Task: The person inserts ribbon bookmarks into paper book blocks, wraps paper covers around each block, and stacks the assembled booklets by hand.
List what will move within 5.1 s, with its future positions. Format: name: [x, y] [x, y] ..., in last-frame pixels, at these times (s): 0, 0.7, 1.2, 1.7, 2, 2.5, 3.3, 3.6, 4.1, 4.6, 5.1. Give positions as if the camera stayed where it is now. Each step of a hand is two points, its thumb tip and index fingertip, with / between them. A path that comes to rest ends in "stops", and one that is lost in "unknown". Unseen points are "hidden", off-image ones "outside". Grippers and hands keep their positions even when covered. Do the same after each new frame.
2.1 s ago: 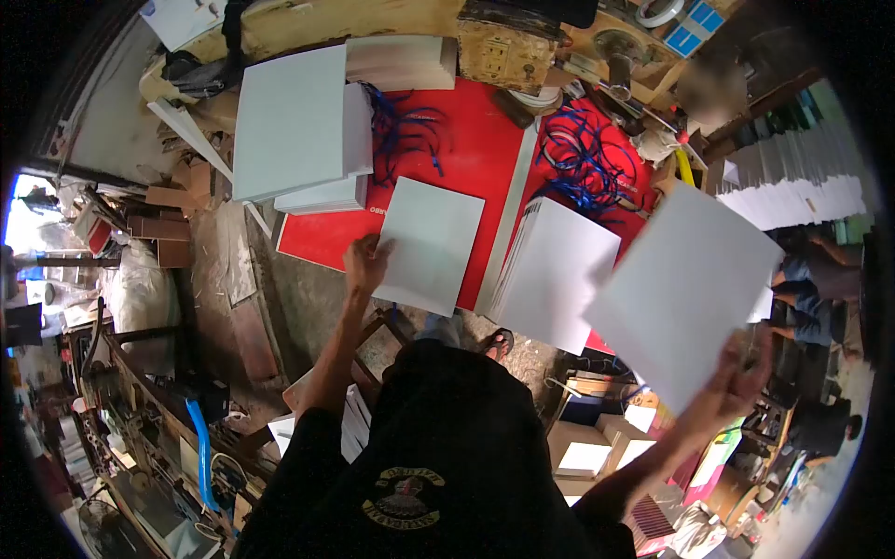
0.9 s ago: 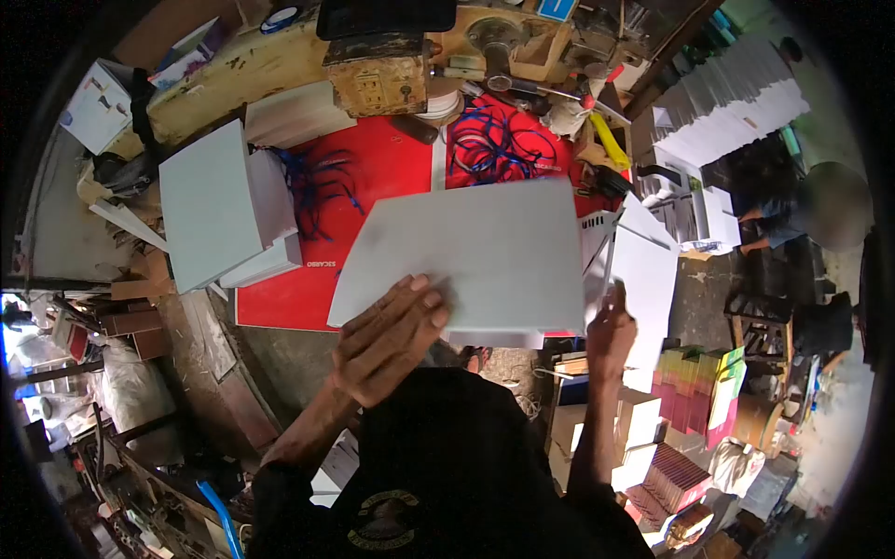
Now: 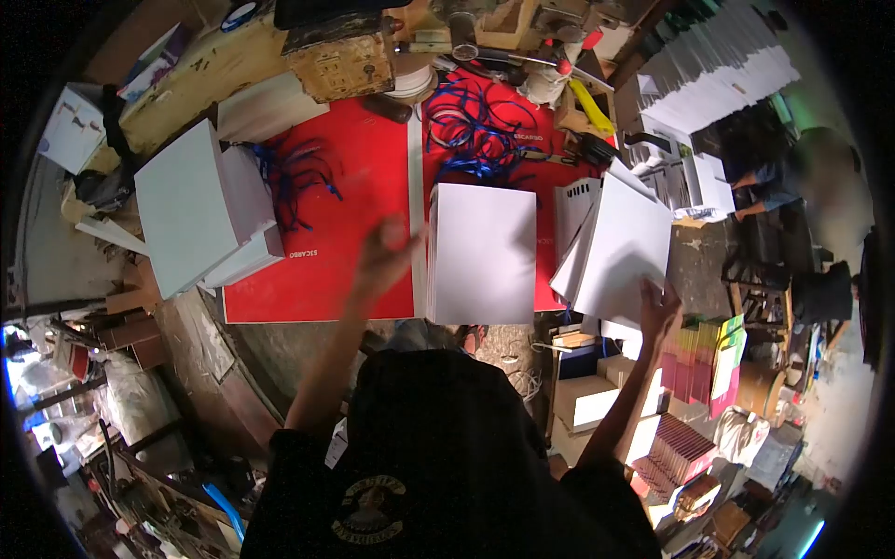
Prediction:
white paper book block: [484, 254] [484, 250] [425, 259] [432, 259] [435, 260] [430, 256] [389, 326] [407, 360] [666, 250] [623, 248] [623, 248]
left hand: [425, 235]/[407, 221] [439, 275]/[419, 254] [410, 264]/[398, 226] [446, 238]/[425, 186] [450, 241]/[430, 192] [412, 231]/[378, 190] [331, 324]/[325, 308] [295, 347]/[274, 325] [476, 338]/[473, 327] [423, 275]/[420, 242] [443, 250]/[422, 192]
right hand: [648, 279]/[668, 278] [519, 294]/[511, 281] [438, 200]/[437, 182] [441, 156]/[428, 154] [472, 125]/[463, 120] [466, 336]/[453, 329] [436, 344]/[468, 269] [418, 400]/[423, 342] [685, 295]/[684, 285] [470, 174]/[478, 162] [427, 169]/[415, 165]

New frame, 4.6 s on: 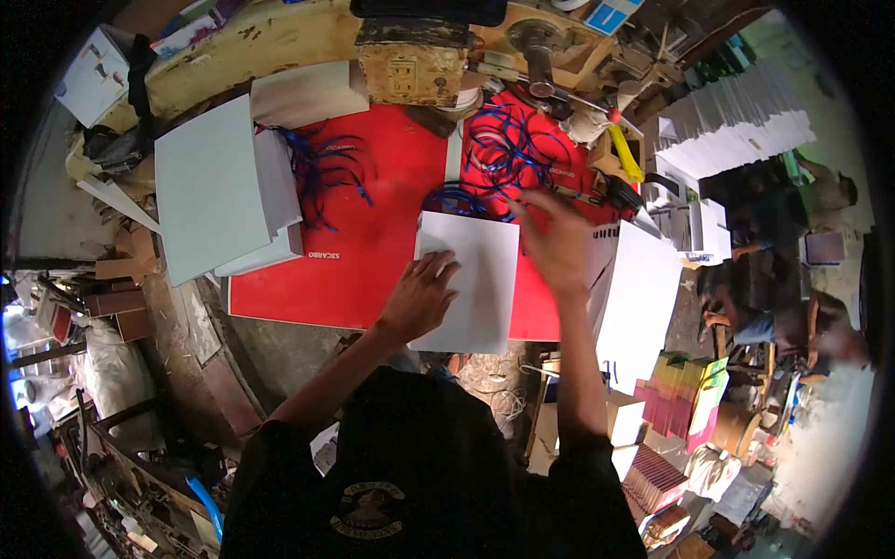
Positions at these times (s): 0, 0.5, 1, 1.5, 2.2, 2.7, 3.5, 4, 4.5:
white paper book block: [466, 282] [465, 285] [467, 290] [470, 302] [468, 288] [634, 270] [637, 297] stops
white paper book block: hidden hidden hidden hidden hidden [470, 307] [467, 294] [464, 288] [455, 292]
left hand: [453, 297]/[456, 264] [475, 274]/[464, 214] [473, 267]/[470, 220] [463, 257]/[452, 243] [435, 268]/[409, 252] [520, 254]/[521, 238] [475, 266]/[457, 219] [476, 268]/[463, 217] [452, 253]/[435, 220]
right hand: [524, 209]/[532, 198] [470, 191]/[458, 185] [558, 197]/[553, 190] [554, 244]/[548, 241] [514, 329]/[537, 308] [654, 340]/[661, 327] [469, 211]/[463, 195] [448, 195]/[437, 193] [523, 269]/[523, 263]

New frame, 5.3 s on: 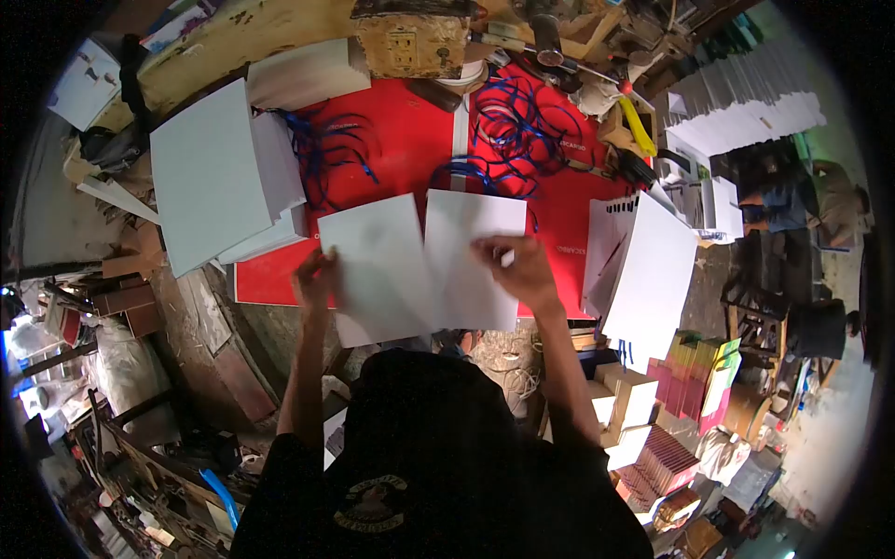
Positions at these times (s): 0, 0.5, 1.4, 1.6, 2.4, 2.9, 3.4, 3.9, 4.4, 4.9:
white paper book block: [378, 270] [346, 278] [346, 278] [346, 278] hidden hidden hidden hidden hidden hidden
white paper book block: [474, 260] [468, 260] [474, 267] [478, 267] [347, 275] [345, 274] [345, 274] [345, 274] hidden hidden
white paper book block: hidden hidden hidden hidden [467, 264] [473, 263] [465, 267] [472, 263] [350, 273] [346, 275]
left hand: [330, 256]/[327, 247] [484, 254]/[471, 197] [477, 218]/[459, 190] [493, 231]/[478, 200] [353, 265]/[345, 247] [485, 247]/[470, 189] [457, 226]/[440, 189] [451, 250]/[418, 226] [308, 288]/[299, 283] [487, 250]/[473, 194]
right hand: [478, 259]/[474, 250] [469, 162]/[461, 163] [477, 331]/[476, 327] [478, 344]/[479, 338] [444, 177]/[434, 172] [539, 152]/[538, 149] [524, 280]/[524, 277] [516, 304]/[529, 288] [449, 205]/[443, 199] [515, 157]/[511, 152]

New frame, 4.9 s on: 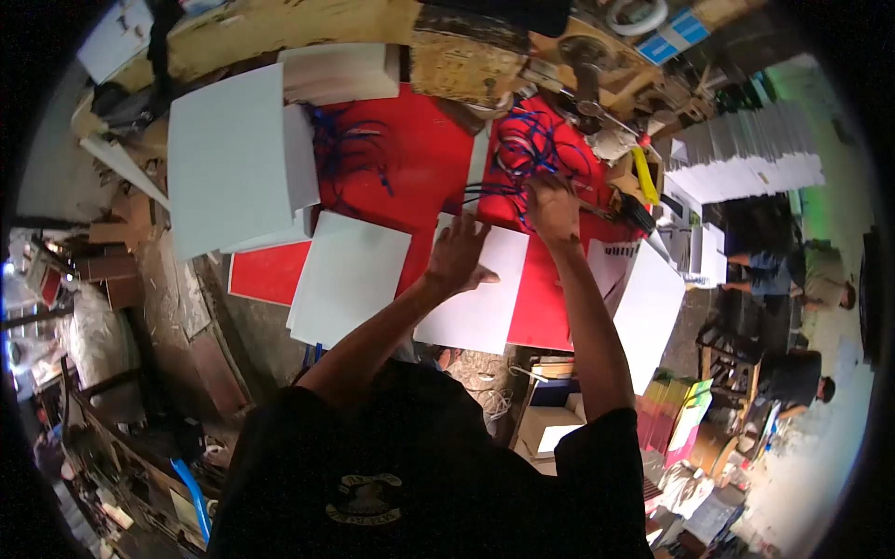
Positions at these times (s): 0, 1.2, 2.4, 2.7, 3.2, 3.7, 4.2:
white paper book block: [473, 288] [469, 290] [348, 276] [348, 276] [348, 276] [348, 276] hidden
white paper book block: hidden hidden [470, 292] [466, 305] [474, 291] [457, 298] [351, 282]
left hand: [492, 276]/[486, 221] [436, 281]/[422, 267] [477, 271]/[479, 228] [483, 273]/[474, 244] [477, 242]/[469, 217] [431, 283]/[413, 267] [338, 264]/[325, 244]
right hand: [532, 191]/[528, 186] [492, 334]/[509, 315] [540, 234]/[539, 231] [557, 245]/[557, 240] [466, 371]/[468, 365] [484, 338]/[501, 321] [511, 203]/[519, 199]

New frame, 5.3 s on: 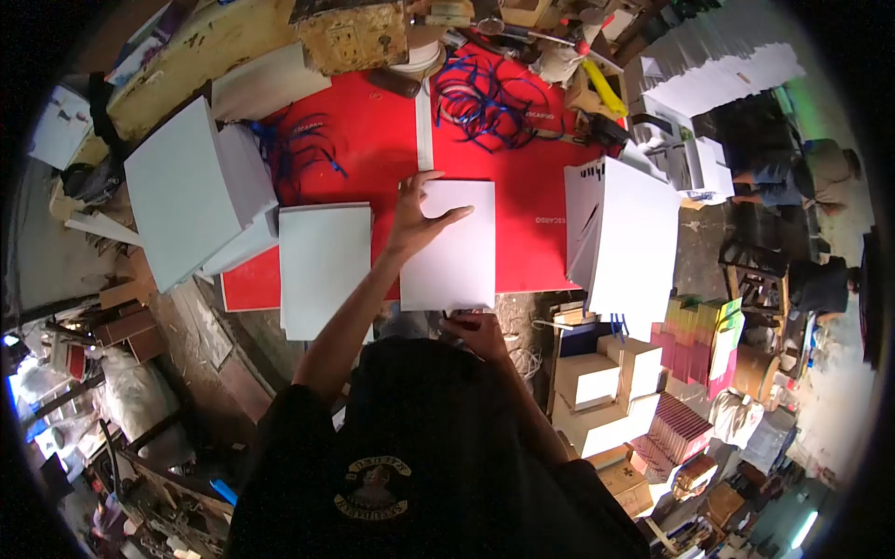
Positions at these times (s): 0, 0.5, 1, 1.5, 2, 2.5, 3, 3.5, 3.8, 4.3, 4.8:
white paper book block: [447, 246] [431, 257] [330, 271] stops
stack of white book blocks: hidden hidden hidden [627, 240] [649, 239] [564, 266] [476, 213] [501, 232] [497, 235] [488, 255] [715, 361]
left hand: [462, 218]/[438, 179] [380, 264]/[374, 256] [370, 249]/[349, 233] [622, 222]/[599, 226] [657, 277]/[617, 228] [522, 295]/[522, 257] [440, 225]/[432, 141] [474, 235]/[472, 190] [439, 192]/[441, 159] [450, 228]/[444, 200] [737, 355]/[741, 321]
right hand: [451, 325]/[455, 321] [473, 308]/[478, 299] [609, 337]/[600, 330] [669, 283]/[671, 282] [669, 286]/[671, 286] [626, 314]/[627, 279] [512, 256]/[529, 217] [531, 275]/[586, 245] [562, 294]/[606, 266] [545, 299]/[569, 275] [729, 413]/[773, 399]

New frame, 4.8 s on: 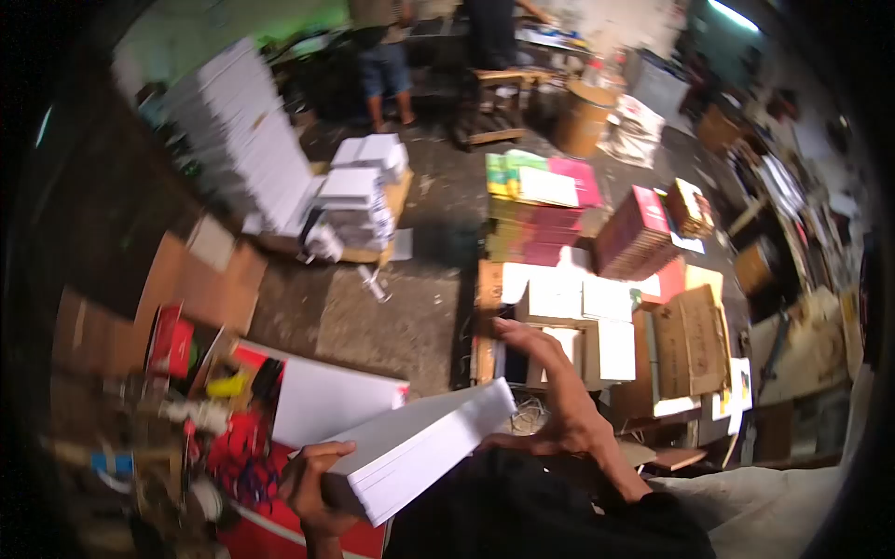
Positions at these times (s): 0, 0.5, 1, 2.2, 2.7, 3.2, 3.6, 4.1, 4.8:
stack of white book blocks: [417, 447] [496, 240] [411, 175] [346, 186] [346, 185] [346, 185] [346, 185] [346, 185] hidden
left hand: [377, 474]/[340, 456] [466, 217]/[414, 154] [388, 173]/[382, 172] [336, 184]/[338, 195] [382, 311]/[393, 328] [428, 332]/[409, 366] [437, 468]/[441, 469] [497, 522]/[500, 518] outside
right hand: [491, 442]/[497, 342] [519, 264]/[543, 227] [409, 155]/[422, 158] [344, 170]/[349, 170] [439, 247]/[441, 245] [506, 330]/[500, 336] [523, 373]/[519, 378] [495, 393]/[488, 395] outside

